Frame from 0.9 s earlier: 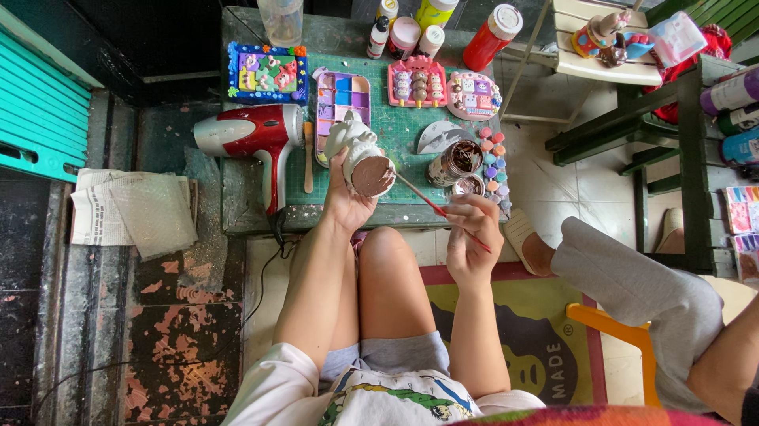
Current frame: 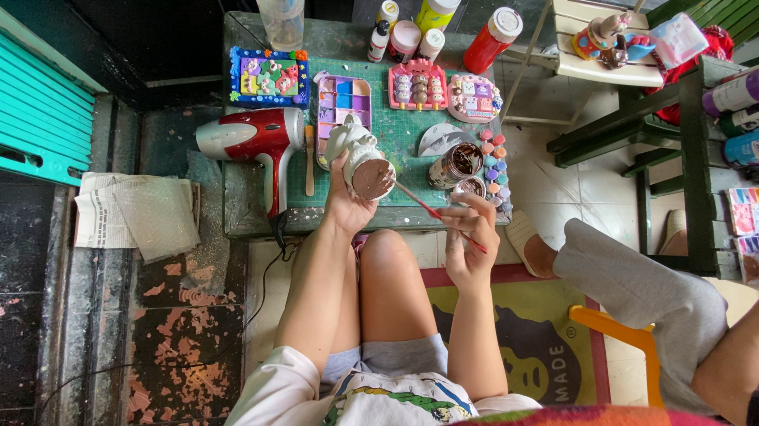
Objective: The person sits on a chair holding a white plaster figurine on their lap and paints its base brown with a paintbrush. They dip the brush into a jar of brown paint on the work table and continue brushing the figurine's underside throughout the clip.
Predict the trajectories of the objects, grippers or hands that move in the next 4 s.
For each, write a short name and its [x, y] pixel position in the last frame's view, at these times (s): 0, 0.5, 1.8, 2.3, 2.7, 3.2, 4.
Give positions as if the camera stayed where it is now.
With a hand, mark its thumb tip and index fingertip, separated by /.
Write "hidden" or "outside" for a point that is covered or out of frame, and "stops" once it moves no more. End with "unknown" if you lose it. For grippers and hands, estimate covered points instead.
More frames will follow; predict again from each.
red-handled paintbrush: [436, 214] [426, 227] [443, 218] [439, 217] [441, 214] [441, 213] [446, 227]
right hand: [448, 225]/[447, 223] [441, 233]/[440, 232] [461, 225]/[457, 221] [454, 228]/[454, 229] [460, 226]/[457, 226] [458, 224]/[455, 225] [461, 229]/[461, 228]

